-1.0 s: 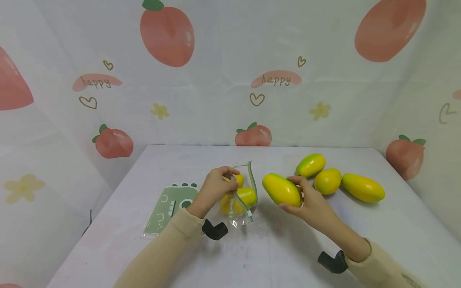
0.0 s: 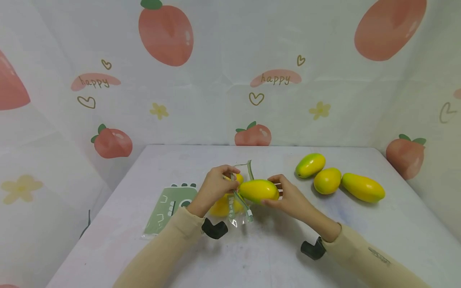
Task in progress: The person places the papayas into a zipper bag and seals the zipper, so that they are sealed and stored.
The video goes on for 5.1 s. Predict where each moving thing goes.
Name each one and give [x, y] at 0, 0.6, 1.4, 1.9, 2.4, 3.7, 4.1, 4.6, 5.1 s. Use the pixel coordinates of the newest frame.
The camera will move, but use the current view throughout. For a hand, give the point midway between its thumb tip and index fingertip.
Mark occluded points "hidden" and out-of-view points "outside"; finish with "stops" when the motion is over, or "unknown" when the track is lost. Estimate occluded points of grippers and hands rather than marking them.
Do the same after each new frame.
yellow papaya with green tip: [259, 191] [251, 192] [239, 197] stops
right hand: [264, 191] [257, 191] [253, 194] [253, 195] [259, 192] [318, 160] [341, 161] [361, 168] [364, 174]

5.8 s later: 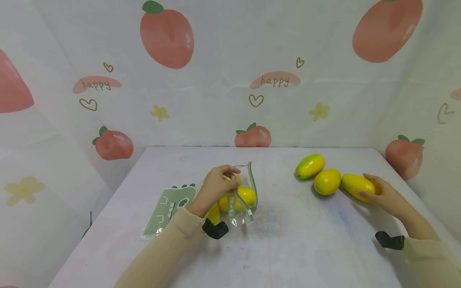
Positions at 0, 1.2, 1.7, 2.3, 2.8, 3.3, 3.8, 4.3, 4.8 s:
long yellow papaya: [361, 188] [360, 174] [338, 161] [305, 169] [282, 185] [270, 193] [266, 196] [261, 194] [255, 193]
right hand: [362, 182] [364, 170] [342, 159] [307, 168] [282, 185] [269, 194] [264, 195] [262, 196] [256, 192]

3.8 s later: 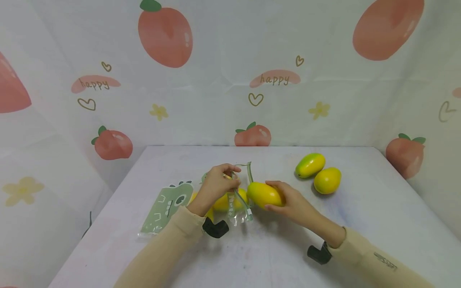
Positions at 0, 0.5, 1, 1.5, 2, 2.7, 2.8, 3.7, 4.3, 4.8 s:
long yellow papaya: [265, 196] [260, 194] [254, 193] [250, 193] [244, 196] [237, 199] stops
right hand: [264, 195] [262, 196] [256, 192] [254, 192] [253, 194] [250, 197] [250, 198] [251, 196] [261, 184] [292, 165]

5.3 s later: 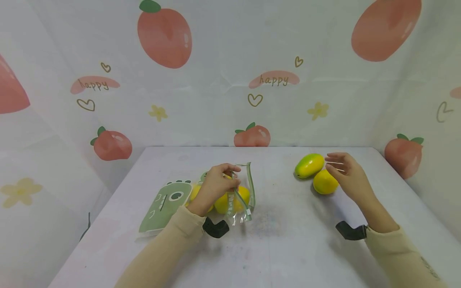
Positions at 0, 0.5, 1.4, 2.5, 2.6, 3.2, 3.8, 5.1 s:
plump yellow papaya: [326, 182] [326, 182] [323, 180] [321, 178] [324, 177] [326, 165] [309, 164] [264, 196]
right hand: [327, 160] [335, 170] [326, 173] [322, 174] [324, 172] [326, 160] [308, 162] [265, 194]

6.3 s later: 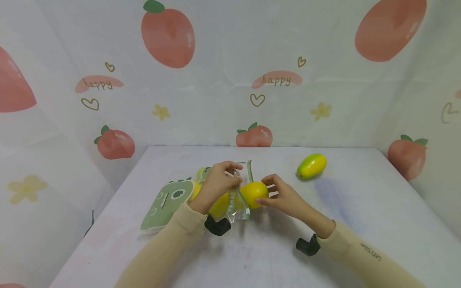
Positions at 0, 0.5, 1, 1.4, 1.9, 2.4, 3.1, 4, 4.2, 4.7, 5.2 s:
plump yellow papaya: [250, 196] [245, 197] [241, 197] [239, 198] [235, 199] stops
right hand: [257, 192] [256, 192] [253, 192] [252, 194] [250, 195] [247, 198] [249, 196] [264, 179] [274, 169] [307, 153] [316, 159]

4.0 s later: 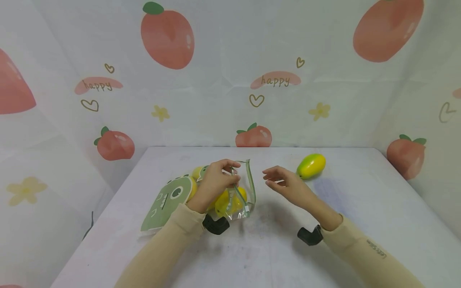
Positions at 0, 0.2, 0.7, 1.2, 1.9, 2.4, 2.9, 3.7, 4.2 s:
green-yellow papaya: [311, 166] [311, 166] [311, 166] [311, 166] [309, 166] [306, 164] [304, 163] [300, 155] [290, 153]
right hand: [263, 179] [273, 169] [306, 152] [315, 159] [315, 160] [308, 159] [305, 160] [301, 153] [290, 151]

